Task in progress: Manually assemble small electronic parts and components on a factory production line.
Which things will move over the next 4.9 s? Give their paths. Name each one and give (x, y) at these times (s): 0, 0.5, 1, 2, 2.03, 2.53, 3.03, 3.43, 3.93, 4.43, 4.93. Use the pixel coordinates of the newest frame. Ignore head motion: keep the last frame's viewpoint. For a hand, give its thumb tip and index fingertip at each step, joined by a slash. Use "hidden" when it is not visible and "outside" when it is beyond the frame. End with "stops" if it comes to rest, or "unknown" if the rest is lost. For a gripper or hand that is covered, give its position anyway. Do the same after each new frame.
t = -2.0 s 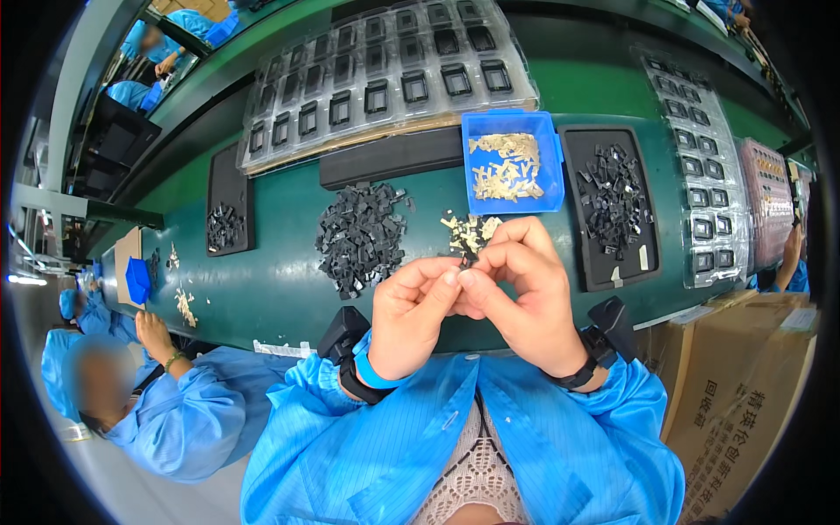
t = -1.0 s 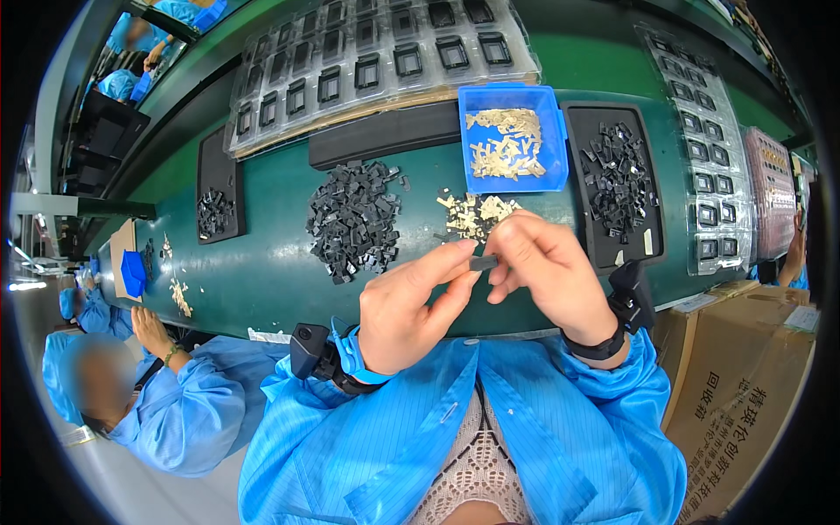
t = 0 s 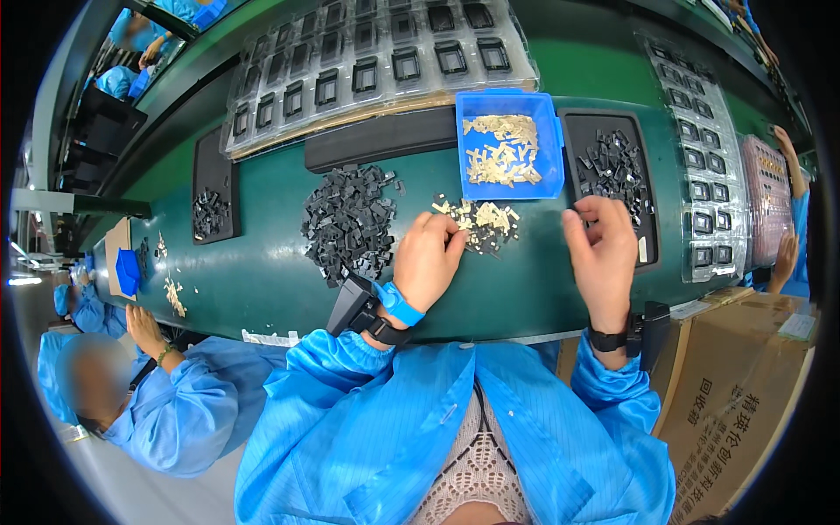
small black and amber adhesive flex strip: hidden (471, 236) (477, 237) (469, 240) (470, 242) (476, 269) (468, 260) (473, 259) (461, 249) (477, 280) (501, 294)
left hand: (462, 233)/(451, 230) (467, 246)/(459, 246) (470, 250)/(470, 242) (461, 251)/(469, 252) (463, 252)/(470, 252) (468, 278)/(467, 273) (464, 271)/(464, 266) (463, 270)/(464, 260) (448, 250)/(457, 264) (461, 269)/(465, 298) (484, 300)/(480, 283)
right hand: (574, 215)/(584, 207) (480, 242)/(482, 243) (488, 240)/(490, 235) (481, 248)/(485, 246) (480, 247)/(484, 246) (490, 269)/(497, 259) (478, 276)/(481, 260) (481, 266)/(484, 256) (532, 163)/(529, 152) (485, 273)/(479, 262) (483, 287)/(492, 281)

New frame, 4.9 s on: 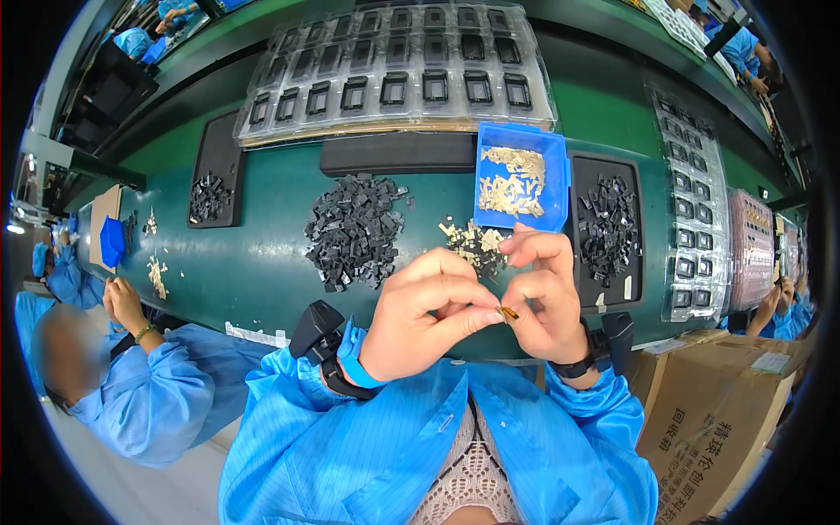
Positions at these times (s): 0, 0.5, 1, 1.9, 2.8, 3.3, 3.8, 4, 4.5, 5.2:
small black and amber adhesive flex strip: (508, 314) (508, 312) (512, 302) (519, 284) (551, 235) (560, 238) (543, 242) (530, 244) (484, 264) (493, 274)
left hand: (491, 318)/(490, 302) (492, 317)/(491, 303) (492, 318)/(491, 304) (494, 289)/(496, 272) (484, 198)/(481, 189) (388, 233)/(383, 221) (390, 260)/(389, 254) (403, 250)/(403, 248) (464, 277)/(474, 263) (464, 280)/(471, 266)
right hand: (491, 306)/(501, 301) (493, 304)/(504, 299) (492, 310)/(504, 300) (516, 285)/(526, 279) (541, 246)/(551, 249) (551, 248)/(559, 251) (535, 251)/(544, 256) (521, 256)/(531, 254) (485, 276)/(503, 235) (502, 289)/(512, 285)

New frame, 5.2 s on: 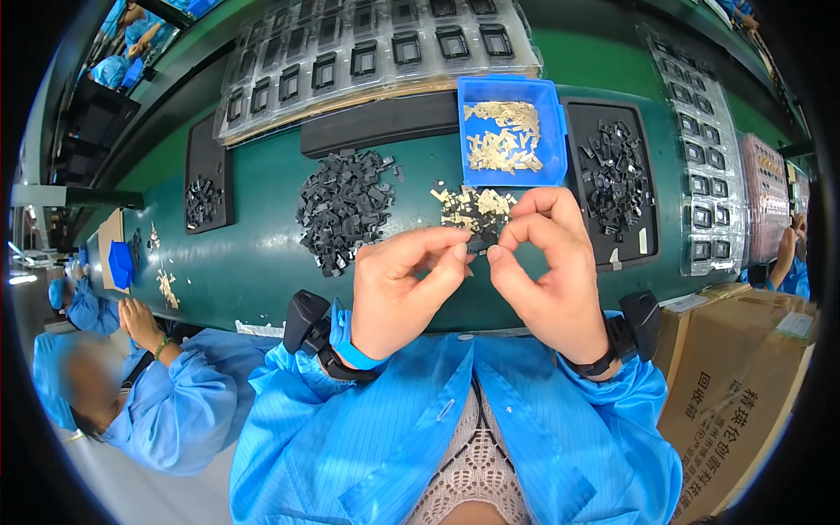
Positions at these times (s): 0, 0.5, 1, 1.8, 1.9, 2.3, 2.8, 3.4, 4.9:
right hand: (500, 257)/(510, 251) (498, 250)/(512, 248) (495, 252)/(506, 247) (487, 253)/(507, 248) (485, 252)/(506, 246) (487, 251)/(504, 249) (492, 254)/(509, 251) (497, 241)/(514, 225) (480, 244)/(485, 238)

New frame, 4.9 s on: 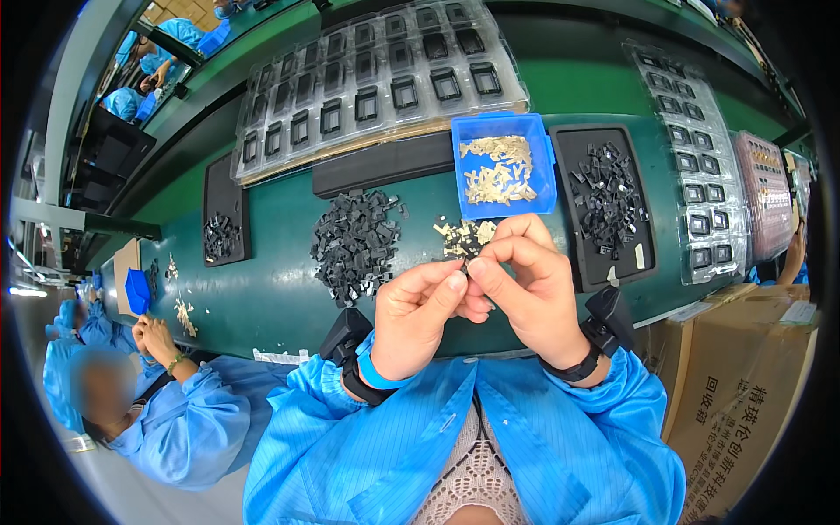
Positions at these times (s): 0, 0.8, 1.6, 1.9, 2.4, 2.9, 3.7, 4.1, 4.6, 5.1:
small black plastic housing: (466, 266) (476, 283) hidden hidden hidden hidden hidden hidden hidden hidden
left hand: (453, 281)/(467, 263) (471, 295)/(469, 265) (446, 265)/(445, 257) (467, 271)/(459, 264) (472, 278)/(469, 267) (474, 279)/(474, 273) (466, 280)/(466, 279) (460, 274)/(465, 277) (465, 277)/(473, 281) (462, 279)/(471, 289)
right hand: (472, 270)/(477, 264) (488, 276)/(487, 278) (603, 216)/(606, 218) (607, 214)/(617, 205) (485, 271)/(489, 266) (493, 272)/(499, 264) (520, 205)/(522, 201) (540, 176)/(535, 168) (536, 155)/(524, 148) (494, 278)/(494, 264)

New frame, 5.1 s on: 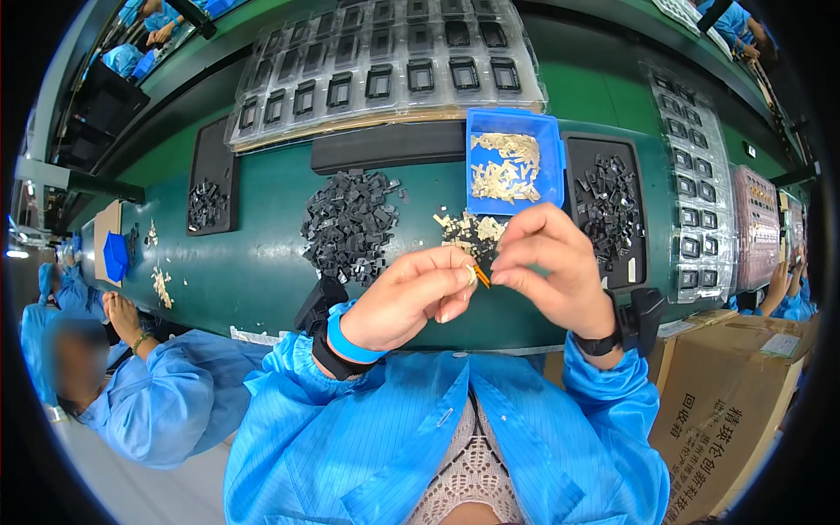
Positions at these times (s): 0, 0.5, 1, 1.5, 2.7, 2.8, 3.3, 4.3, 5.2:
small black and amber adhesive flex strip: (480, 276) (491, 305) (516, 303) (511, 300) (560, 220) (571, 222) (573, 228) (472, 256) (506, 241)
left hand: (466, 273)/(475, 284) (475, 294)/(484, 309) (495, 313)/(491, 296) (498, 310)/(489, 296) (492, 171)/(493, 163) (491, 172)/(491, 165) (399, 228)/(394, 218) (447, 262)/(466, 249) (463, 277)/(469, 253)
right hand: (498, 275)/(501, 260) (487, 297)/(489, 284) (498, 304)/(507, 295) (493, 300)/(505, 291) (549, 231)/(556, 236) (559, 233)/(566, 238) (561, 237)/(569, 242) (468, 287)/(478, 263) (494, 268)/(507, 246)

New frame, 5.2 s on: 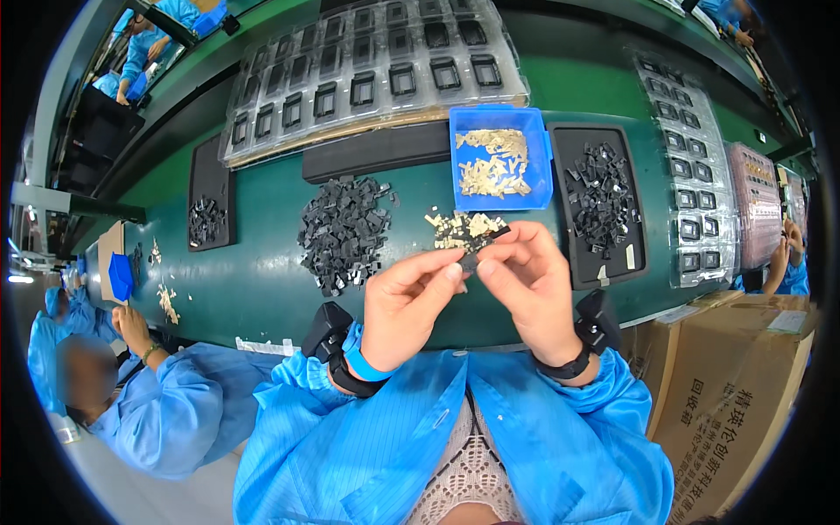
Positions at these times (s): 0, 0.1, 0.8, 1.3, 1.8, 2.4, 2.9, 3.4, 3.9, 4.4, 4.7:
small black and amber adhesive flex strip: (495, 236) (493, 252) (480, 270) (481, 270) (482, 270) (482, 270) hidden hidden hidden hidden hidden
small black plastic housing: (469, 262) (468, 261) (471, 278) (473, 278) (474, 278) (474, 276) (474, 281) (473, 273) (479, 272) (475, 272) (474, 267)
left hand: (455, 274)/(460, 250) (452, 270)/(457, 249) (458, 285)/(463, 268) (459, 288)/(463, 271) (459, 287)/(463, 273) (460, 288)/(464, 274) (460, 289)/(466, 277) (460, 280)/(465, 270) (457, 277)/(469, 260) stops
right hand: (484, 263)/(496, 241) (492, 263)/(498, 253) (486, 286)/(499, 281) unknown

